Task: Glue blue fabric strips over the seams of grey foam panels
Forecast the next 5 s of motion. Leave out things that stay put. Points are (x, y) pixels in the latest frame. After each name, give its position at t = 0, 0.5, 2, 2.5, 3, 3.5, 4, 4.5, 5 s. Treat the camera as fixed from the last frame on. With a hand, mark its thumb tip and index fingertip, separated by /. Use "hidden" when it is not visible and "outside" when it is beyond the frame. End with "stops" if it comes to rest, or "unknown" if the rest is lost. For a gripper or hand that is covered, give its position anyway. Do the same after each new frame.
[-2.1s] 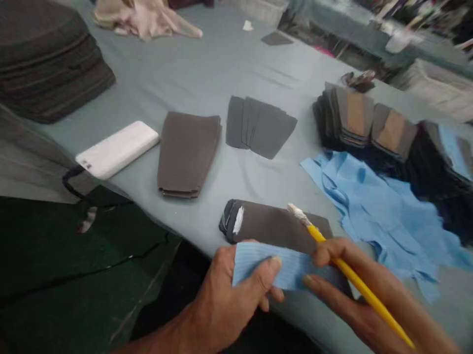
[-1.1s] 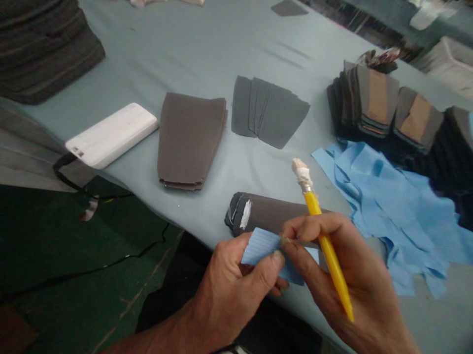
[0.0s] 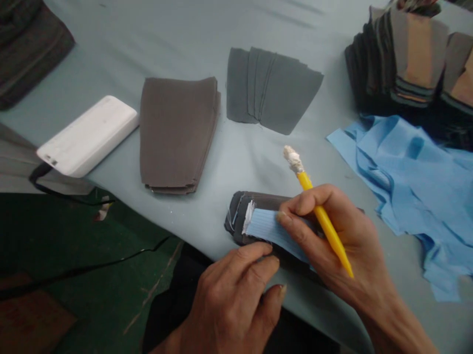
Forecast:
yellow-handled glue brush: (319, 210) (303, 205) (295, 202) (295, 201) (295, 201) (294, 200) (294, 200) (293, 200) (284, 196)
blue fabric strip: (285, 234) (276, 228) (264, 220) (263, 221) (263, 222) (263, 222) (263, 222) (264, 226) (264, 220)
left hand: (274, 283)/(280, 265) (271, 279)/(279, 261) (248, 225)/(242, 212) (241, 226)/(243, 211) (241, 227)/(243, 208) (240, 226)/(243, 206) (241, 227)/(243, 205) (250, 218)/(257, 210) (252, 218)/(261, 207)
right hand: (280, 212)/(295, 216) (273, 213)/(285, 215) (271, 216)/(277, 214) (272, 214)/(277, 213) (272, 214)/(277, 212) (273, 215)/(277, 213) (274, 215)/(276, 213) (274, 215)/(275, 213) (267, 210)/(263, 200)

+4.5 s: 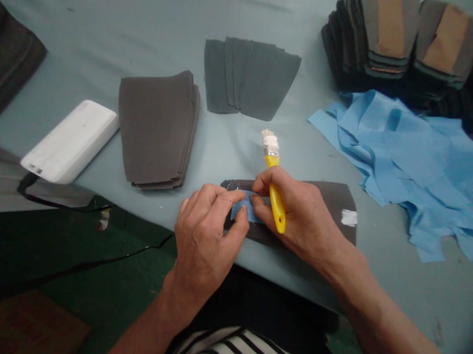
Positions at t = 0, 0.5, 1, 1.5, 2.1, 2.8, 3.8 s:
yellow-handled glue brush: (275, 182) (268, 180) (387, 196) (399, 199) (387, 197) (432, 177) (446, 172)
blue fabric strip: (250, 210) (251, 206) (295, 207) (297, 208) (292, 207) (302, 209) (299, 212)
left hand: (237, 205)/(244, 197) (239, 205)/(247, 194) (239, 203)/(247, 191) (244, 205)/(241, 189) (241, 203)/(237, 186) (245, 203)/(242, 189) (237, 203)/(242, 193)
right hand: (259, 199)/(258, 196) (253, 196)/(248, 186) (352, 208)/(364, 205) (358, 205)/(371, 203) (351, 208)/(362, 202) (385, 184)/(387, 183) (371, 179)/(378, 176)

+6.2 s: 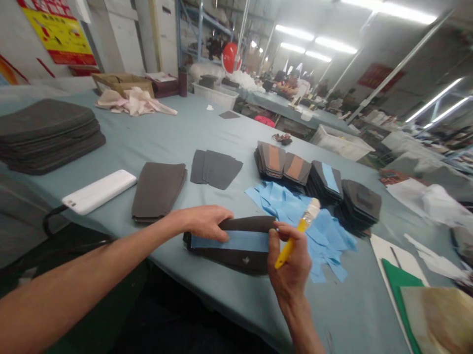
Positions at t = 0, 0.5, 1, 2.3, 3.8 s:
yellow-handled glue brush: (297, 234) (289, 264) (285, 265) (318, 256) (326, 263)
blue fabric strip: (234, 240) (247, 259) (244, 259) (279, 246) (285, 270)
stack of grey foam panels: (235, 248) (248, 250) (246, 250) (279, 244) (289, 264)
left hand: (226, 242)/(225, 233) (216, 247)/(221, 248) (217, 250)/(220, 250) (289, 239)/(272, 232) (303, 237)/(293, 192)
right hand: (271, 231)/(276, 230) (292, 267)/(281, 251) (281, 266)/(278, 253) (297, 241)/(306, 243) (297, 252)/(309, 250)

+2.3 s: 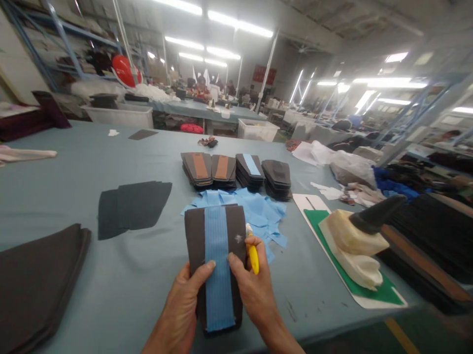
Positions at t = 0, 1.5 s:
blue fabric strip: (218, 267) (221, 298)
stack of grey foam panels: (217, 265) (224, 288)
left hand: (217, 260)/(214, 251) (233, 246)/(209, 207)
right hand: (231, 251)/(242, 246) (228, 269)/(240, 257)

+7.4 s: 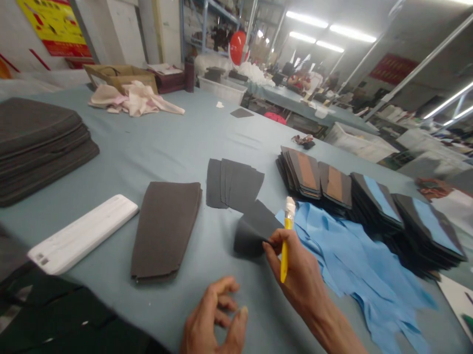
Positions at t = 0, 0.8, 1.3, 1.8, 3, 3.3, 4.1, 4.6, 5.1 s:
yellow-handled glue brush: (287, 239) (327, 325) (357, 326) hidden (239, 196) (234, 183) (227, 178) (229, 180) (230, 200)
thin dark grey fabric piece: (256, 230) (252, 297) (261, 303) stops
left hand: (236, 303)/(230, 281) (229, 280)/(221, 248) (238, 306)/(245, 284) (174, 272)/(184, 261) (163, 237)/(176, 224) stops
right hand: (268, 242)/(272, 243) (304, 327)/(306, 326) (322, 349)/(327, 337) unknown

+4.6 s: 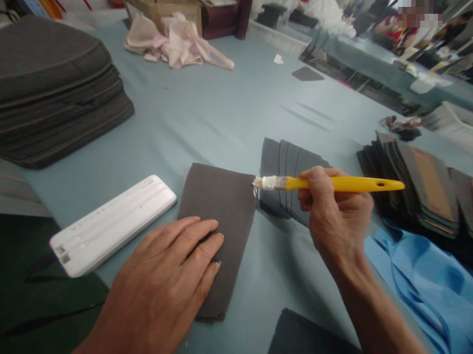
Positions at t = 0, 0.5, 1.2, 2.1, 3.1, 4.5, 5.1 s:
yellow-handled glue brush: (328, 184) (331, 225) (344, 324) hidden (232, 170) (347, 227) (245, 252)
left hand: (208, 260)/(225, 239) (210, 259)/(223, 240) (212, 262)/(224, 242) (243, 291)/(241, 244) (247, 285)/(237, 244) (213, 287)/(239, 251) (225, 199)/(214, 225)
right hand: (311, 162)/(299, 181) (305, 201)/(297, 221) (300, 284)/(291, 304) unknown

